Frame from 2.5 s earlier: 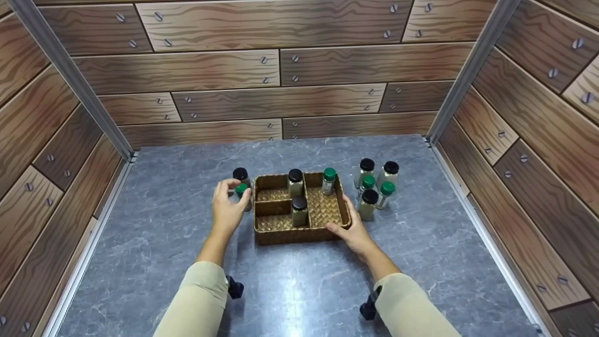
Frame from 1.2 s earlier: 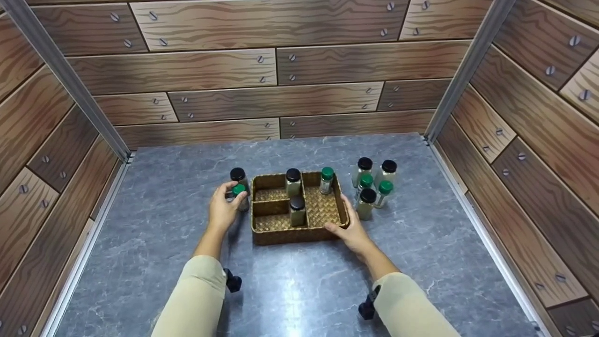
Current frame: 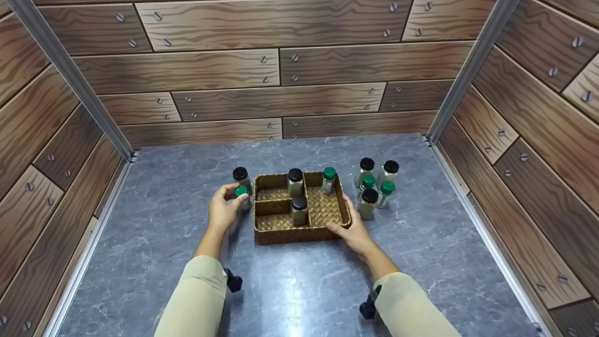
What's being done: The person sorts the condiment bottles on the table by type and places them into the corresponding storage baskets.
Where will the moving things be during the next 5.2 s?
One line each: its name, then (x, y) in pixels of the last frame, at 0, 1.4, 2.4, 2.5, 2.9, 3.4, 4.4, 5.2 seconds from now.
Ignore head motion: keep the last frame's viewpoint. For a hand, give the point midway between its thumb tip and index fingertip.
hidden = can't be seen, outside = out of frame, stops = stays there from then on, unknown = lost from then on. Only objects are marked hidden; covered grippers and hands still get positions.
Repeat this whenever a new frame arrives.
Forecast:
green-capped spice bottle: (243, 198) (250, 183) (298, 181) (302, 180) (315, 182) (329, 189) (332, 192) (334, 192)
left hand: (254, 194) (258, 178) (306, 176) (311, 175) (325, 177) (338, 183) (342, 186) (343, 187)

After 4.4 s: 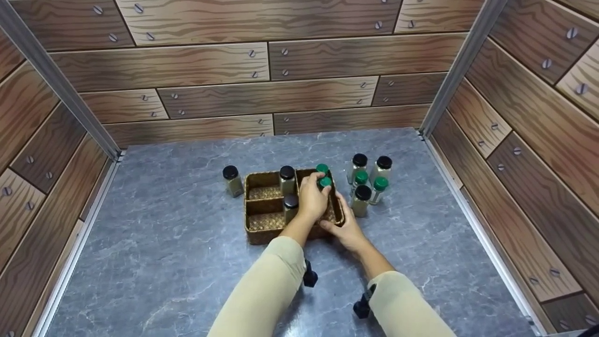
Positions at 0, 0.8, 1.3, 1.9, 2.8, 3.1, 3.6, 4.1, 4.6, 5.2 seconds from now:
left hand: (335, 183) (336, 184) (336, 184) (343, 184) (321, 182) (297, 181) (264, 178) (235, 174) (239, 173) (242, 175)

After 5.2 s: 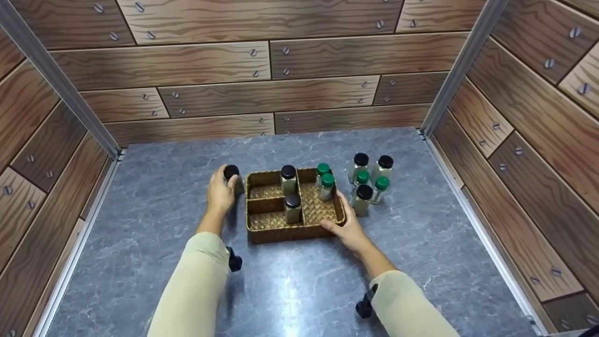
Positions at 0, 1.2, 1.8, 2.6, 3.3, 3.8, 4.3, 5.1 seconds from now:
black-capped jar of dark spice: (235, 180) (230, 186) (231, 188) (243, 193) (265, 206) (273, 207) (277, 209) (277, 209)
left hand: (243, 174) (237, 181) (239, 184) (251, 187) (273, 199) (282, 201) stops

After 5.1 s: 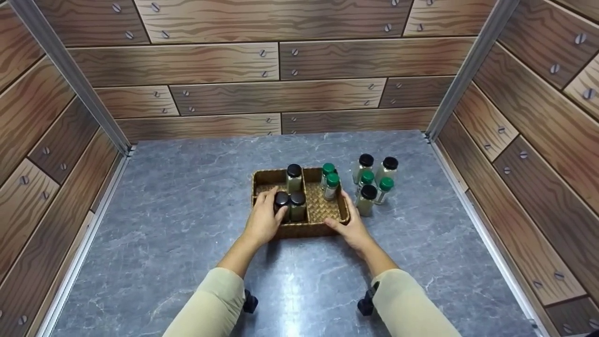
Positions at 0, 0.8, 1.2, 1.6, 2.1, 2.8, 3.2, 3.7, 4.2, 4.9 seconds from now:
left hand: (291, 200) (273, 207) (268, 212) (273, 215) stops
right hand: (342, 208) (342, 209) (342, 208) (342, 208) (342, 208) (351, 213) (368, 207) (374, 193) stops

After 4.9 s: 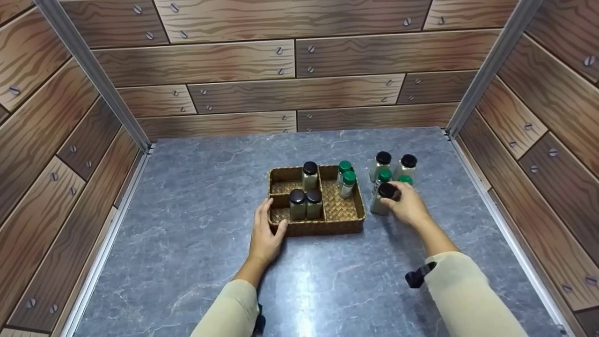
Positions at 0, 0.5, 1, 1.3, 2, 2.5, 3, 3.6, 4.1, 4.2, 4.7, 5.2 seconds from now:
black-capped jar of dark spice: (382, 199) (383, 201) (382, 200) (383, 201) (380, 196) (375, 192) (361, 192) (330, 198) (308, 201) (304, 200) (287, 198) (283, 198)
right hand: (391, 195) (392, 196) (391, 195) (392, 197) (384, 189) (378, 186) (364, 187) (334, 193) (312, 197) (308, 196) (291, 193) (288, 194)

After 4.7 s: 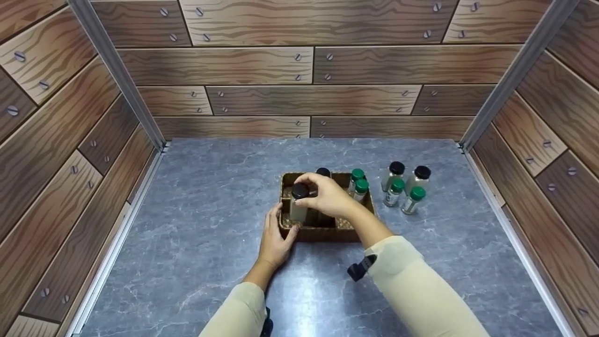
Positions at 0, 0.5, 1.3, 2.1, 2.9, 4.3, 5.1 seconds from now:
right hand: (303, 198) (300, 199) (298, 203) (299, 206) (298, 206) (361, 191) (405, 188)

